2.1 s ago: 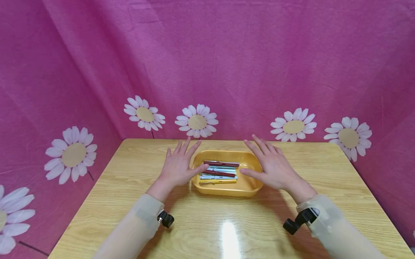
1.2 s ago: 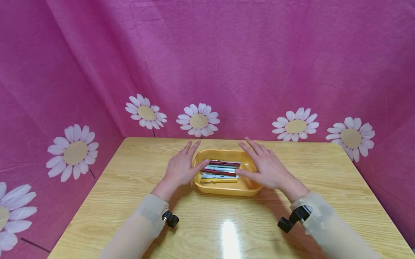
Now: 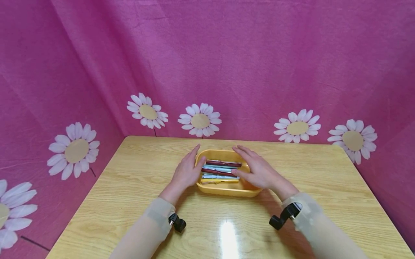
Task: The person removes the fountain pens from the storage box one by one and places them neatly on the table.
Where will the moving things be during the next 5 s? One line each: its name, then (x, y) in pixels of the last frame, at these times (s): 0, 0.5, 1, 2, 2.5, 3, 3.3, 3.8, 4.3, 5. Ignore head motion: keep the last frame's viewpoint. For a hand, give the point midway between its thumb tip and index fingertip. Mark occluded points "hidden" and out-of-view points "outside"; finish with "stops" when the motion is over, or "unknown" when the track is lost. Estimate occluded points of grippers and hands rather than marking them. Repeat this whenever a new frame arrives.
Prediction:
dark red fountain pen: (224, 163) (224, 163) (224, 163) (224, 163) (223, 165) (223, 165) (223, 163) (224, 162) (229, 159) (241, 156)
right hand: (233, 158) (231, 159) (229, 160) (225, 161) (227, 164) (229, 164) (228, 161) (230, 162) (234, 160) (245, 158)

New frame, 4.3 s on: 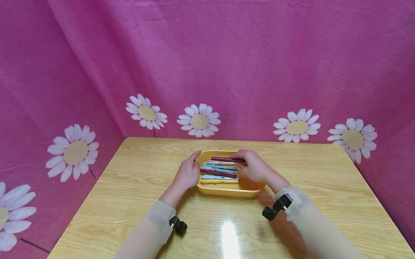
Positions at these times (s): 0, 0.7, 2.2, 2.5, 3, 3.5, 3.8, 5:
dark red fountain pen: (228, 160) (241, 157) (280, 157) (284, 159) (288, 164) (283, 169) stops
right hand: (234, 160) (244, 158) (280, 158) (284, 159) (288, 164) (284, 169) stops

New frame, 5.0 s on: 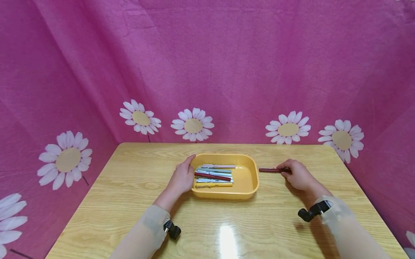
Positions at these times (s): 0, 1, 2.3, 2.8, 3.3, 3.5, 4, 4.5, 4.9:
dark red fountain pen: (213, 176) (213, 176) (213, 176) (213, 176) (211, 176) (211, 176) (210, 175) (217, 167) (222, 163)
right hand: (278, 169) (256, 155) (224, 163) (219, 168) (215, 172) (214, 174) (216, 172) (221, 166) (227, 162)

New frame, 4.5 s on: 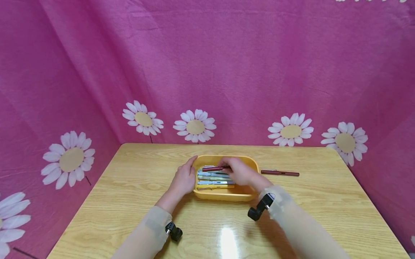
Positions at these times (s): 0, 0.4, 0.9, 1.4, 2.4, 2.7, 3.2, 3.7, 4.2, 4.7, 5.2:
dark red fountain pen: (219, 168) (224, 164) (233, 160) (242, 159) (250, 161) (252, 162) (255, 161) (259, 162) (264, 164) (272, 167) (279, 169)
right hand: (223, 167) (228, 163) (236, 159) (245, 160) (253, 161) (254, 161) (257, 162) (261, 162) (266, 164) (273, 167) (279, 168)

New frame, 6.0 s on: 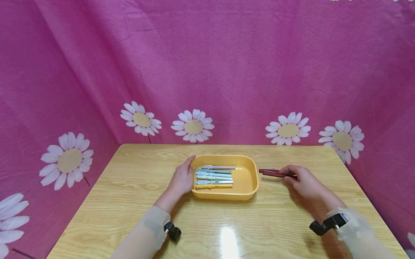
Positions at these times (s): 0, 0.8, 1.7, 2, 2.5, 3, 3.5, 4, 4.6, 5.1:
dark red fountain pen: (280, 175) (275, 177) (276, 178) (272, 175) stops
right hand: (281, 174) (278, 176) (276, 171) (273, 169) (263, 166) (251, 164) (238, 165) (229, 167) (223, 167) (219, 167)

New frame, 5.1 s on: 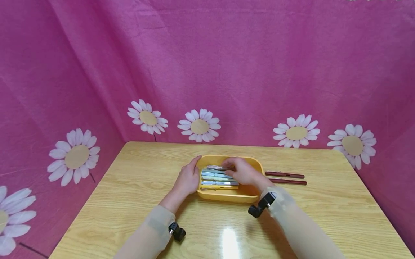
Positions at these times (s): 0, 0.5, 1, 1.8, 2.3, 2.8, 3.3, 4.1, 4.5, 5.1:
pale blue-green fountain pens: (218, 173) (218, 173) (218, 173) (220, 169) (225, 165) (235, 163) (247, 163) (265, 167) (275, 170) (287, 175)
right hand: (225, 168) (225, 170) (225, 170) (229, 168) (232, 164) (242, 162) (253, 163) (270, 168) (281, 170) (292, 175)

